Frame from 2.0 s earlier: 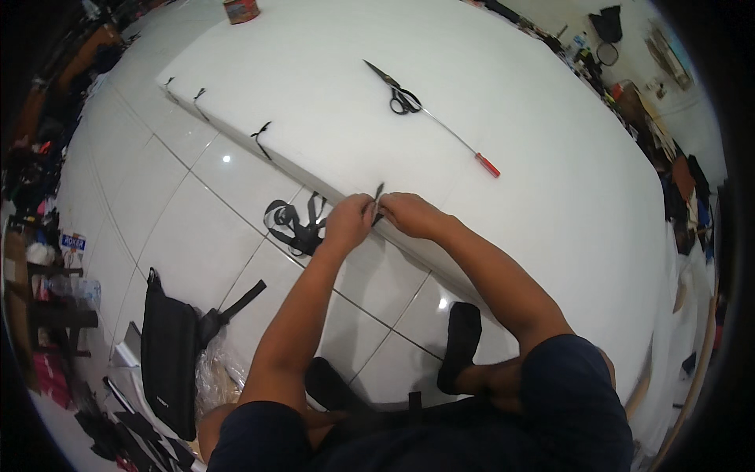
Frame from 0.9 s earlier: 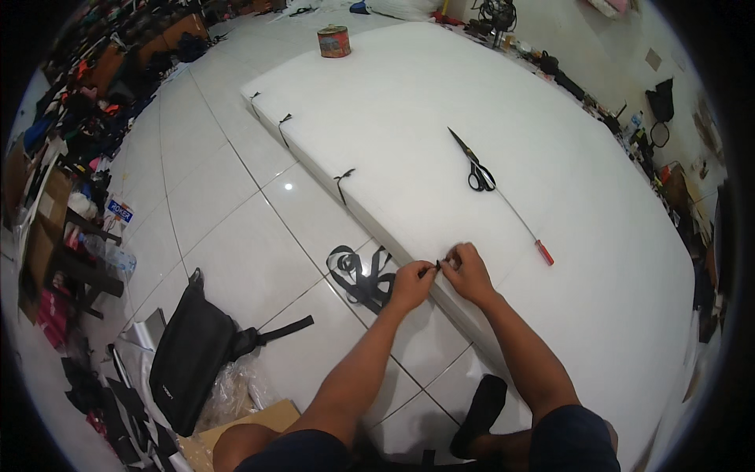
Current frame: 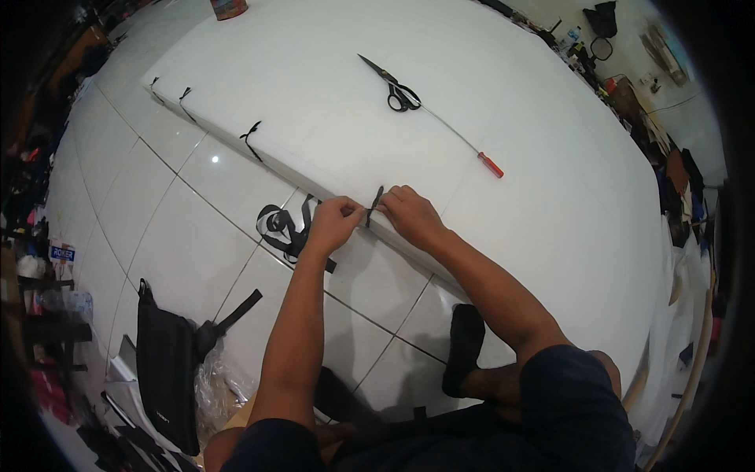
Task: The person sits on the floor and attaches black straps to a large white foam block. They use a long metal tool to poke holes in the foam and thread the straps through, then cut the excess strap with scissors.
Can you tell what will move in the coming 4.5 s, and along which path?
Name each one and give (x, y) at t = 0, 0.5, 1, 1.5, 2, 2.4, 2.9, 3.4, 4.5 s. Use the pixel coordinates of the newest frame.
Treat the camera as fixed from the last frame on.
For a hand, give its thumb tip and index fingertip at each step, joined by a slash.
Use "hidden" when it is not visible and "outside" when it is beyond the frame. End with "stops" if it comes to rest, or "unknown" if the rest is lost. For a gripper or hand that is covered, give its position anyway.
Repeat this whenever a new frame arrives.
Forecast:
black scissors: (393, 85) (393, 85) (393, 85) (393, 85) (393, 85) (393, 85) (393, 85) (393, 85) (431, 202)
long metal tool with red handle: (465, 142) (465, 142) (465, 142) (465, 142) (465, 142) (465, 142) (465, 142) (456, 92) (472, 120)
long black strap: (290, 230) (294, 225) (305, 231) (297, 229) (296, 232) (292, 230) (289, 230) (289, 225) (317, 244)
left hand: (365, 209)/(361, 212) (369, 206)/(370, 209) (356, 210)/(355, 209) (356, 211)/(352, 207) (366, 206)/(363, 206) (365, 205)/(364, 204) (358, 213)/(356, 214) (350, 216)/(345, 219) (330, 220)/(324, 234)
right hand: (380, 210)/(386, 206) (373, 221)/(375, 216) (367, 213)/(362, 210) (366, 216)/(369, 210) (379, 209)/(377, 203) (379, 205)/(379, 202) (382, 202)/(382, 193) (456, 103)/(457, 98) (462, 234)/(470, 200)

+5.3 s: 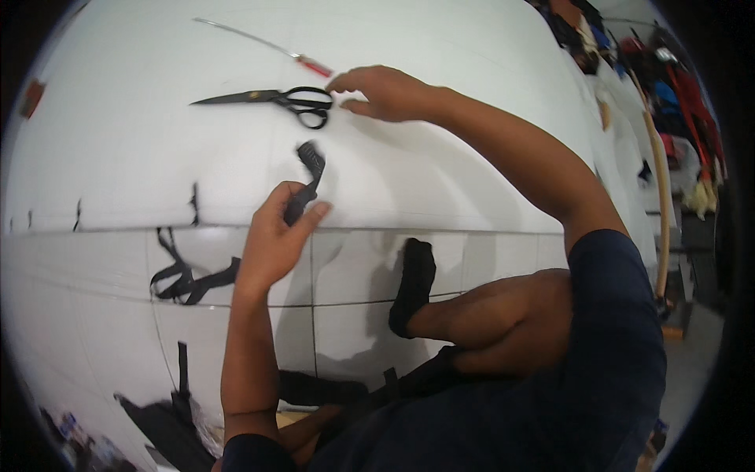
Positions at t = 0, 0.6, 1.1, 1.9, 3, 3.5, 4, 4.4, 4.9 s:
long black strap: (212, 278) (260, 229) (288, 216) (286, 215) (359, 227) (361, 219) (377, 218) (391, 214) (424, 214)
large white foam block: (319, 112) (319, 112) (461, 107) (436, 107) (458, 121) (481, 125) (475, 133) (449, 129) (455, 126)
left hand: (319, 204)/(308, 200) (357, 172)/(339, 135) (365, 173)/(354, 134) (357, 167)/(342, 130) (412, 215)/(422, 188) (410, 200)/(413, 184) (411, 221)/(429, 177) (428, 230)/(440, 190) (463, 234)/(480, 196)
right hand: (353, 112)/(341, 93) (555, 211)/(555, 228) (587, 192)/(595, 198) (564, 219)/(569, 235) (579, 220)/(574, 224) (581, 233)/(579, 230) (584, 229)/(586, 227) (579, 224)/(584, 227) (582, 232)/(573, 231)

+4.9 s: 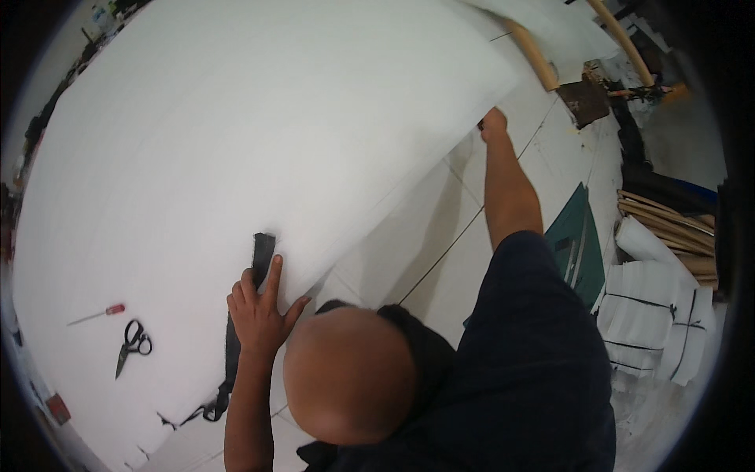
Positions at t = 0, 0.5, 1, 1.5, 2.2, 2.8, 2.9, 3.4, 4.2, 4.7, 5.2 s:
long black strap: (231, 354) (229, 341) (231, 340) (225, 343) (236, 390) (227, 421) (223, 420) (237, 405) (235, 397) (235, 397) (240, 391)
large white foam block: (242, 165) (226, 159) (230, 173) (177, 224) stops
left hand: (300, 298)/(275, 260) (301, 298)/(270, 260) (304, 292)/(273, 255) (296, 292)/(257, 265) (278, 397)/(282, 392) (238, 401)/(227, 395) (232, 402)/(223, 393) (217, 339)/(216, 340) (215, 328)/(210, 330) (215, 328)/(211, 332) (218, 330)/(241, 361)
right hand: (485, 97)/(476, 102) (459, 91)/(480, 98) (450, 100)/(488, 100) (298, 168)/(284, 132) (303, 150)/(296, 118) (290, 135)/(277, 110) (288, 134)/(278, 108) (288, 148)/(280, 119) (280, 156)/(267, 135) (209, 310)/(201, 322) (166, 326)/(164, 315)

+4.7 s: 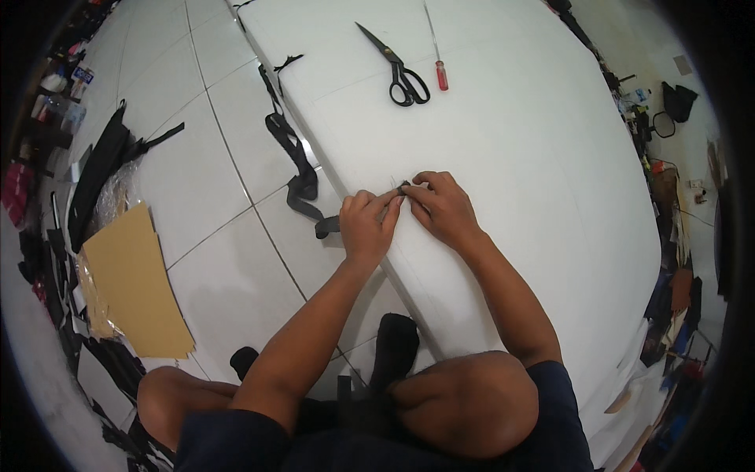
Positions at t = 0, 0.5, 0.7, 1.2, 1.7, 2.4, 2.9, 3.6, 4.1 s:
long metal tool with red handle: (435, 46) (435, 46) (432, 41) (485, 198) (487, 236) (441, 169) (426, 177) (429, 175) (506, 104)
long black strap: (302, 183) (297, 183) (303, 182) (303, 188) (305, 183) (305, 184) (311, 189) (326, 178) (315, 170)
left hand: (396, 201)/(391, 192) (385, 197)/(329, 197) (392, 196)/(341, 194) (395, 199)/(345, 193) (397, 197)/(346, 190) (387, 184)/(347, 192) (381, 176)/(358, 185) (376, 178)/(354, 185) (345, 179)/(358, 174)
right hand: (417, 203)/(408, 189) (412, 140)/(417, 138) (434, 73)/(452, 68) (572, 258)/(563, 226) (566, 287)/(557, 258) (490, 164)/(484, 158) (466, 168)/(475, 171) (458, 182)/(472, 174) (622, 157)/(615, 132)

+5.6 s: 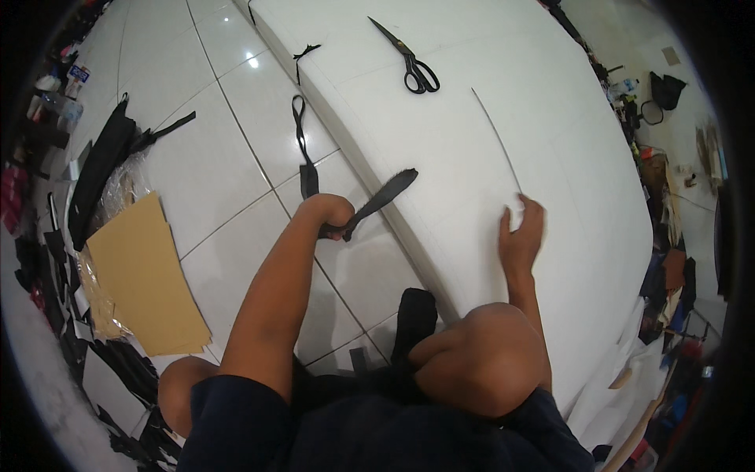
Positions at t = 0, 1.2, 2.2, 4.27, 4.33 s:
long black strap: (321, 206) (285, 207) (276, 213) stops
left hand: (342, 232)/(344, 233) (396, 188)/(393, 164) (397, 188)/(392, 181) (395, 184)/(392, 180) (394, 183)/(391, 181)
right hand: (503, 212)/(512, 196) (406, 215)/(401, 207) (401, 172)/(406, 167) (403, 181)/(397, 169) (403, 183)/(396, 172)

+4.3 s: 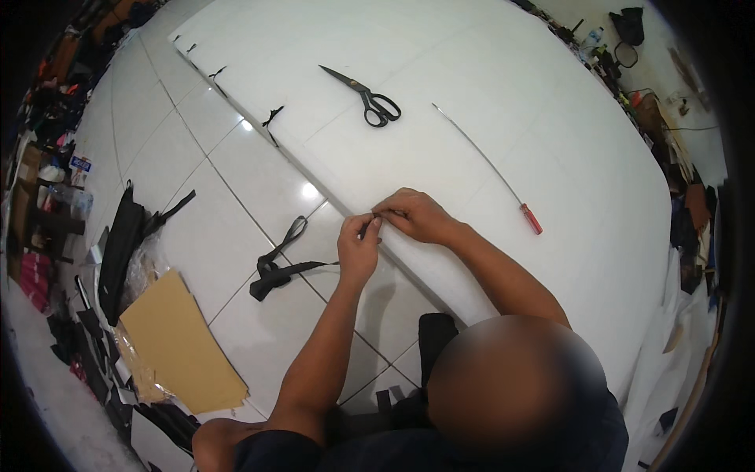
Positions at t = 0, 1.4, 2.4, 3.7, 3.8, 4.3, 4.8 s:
black scissors: (366, 96) (363, 94) (451, 233) (566, 213) stops
long metal tool with red handle: (493, 168) (493, 168) (493, 168) (642, 340) (645, 395) (604, 443) (604, 416)
long black strap: (281, 269) (282, 267) (274, 269) (355, 266) (374, 272) (453, 318) (482, 319)
left hand: (380, 220)/(378, 218) (367, 229)/(358, 229) (333, 208)/(337, 215) (476, 229)/(471, 227) (496, 257)/(487, 237) (489, 358)/(527, 328) (478, 354)/(514, 311)
right hand: (387, 218)/(378, 209) (378, 132)/(376, 121) (467, 268)/(485, 252) (615, 402)/(616, 403) (610, 433)/(608, 441) (579, 429)/(570, 440) (575, 418)/(565, 428)

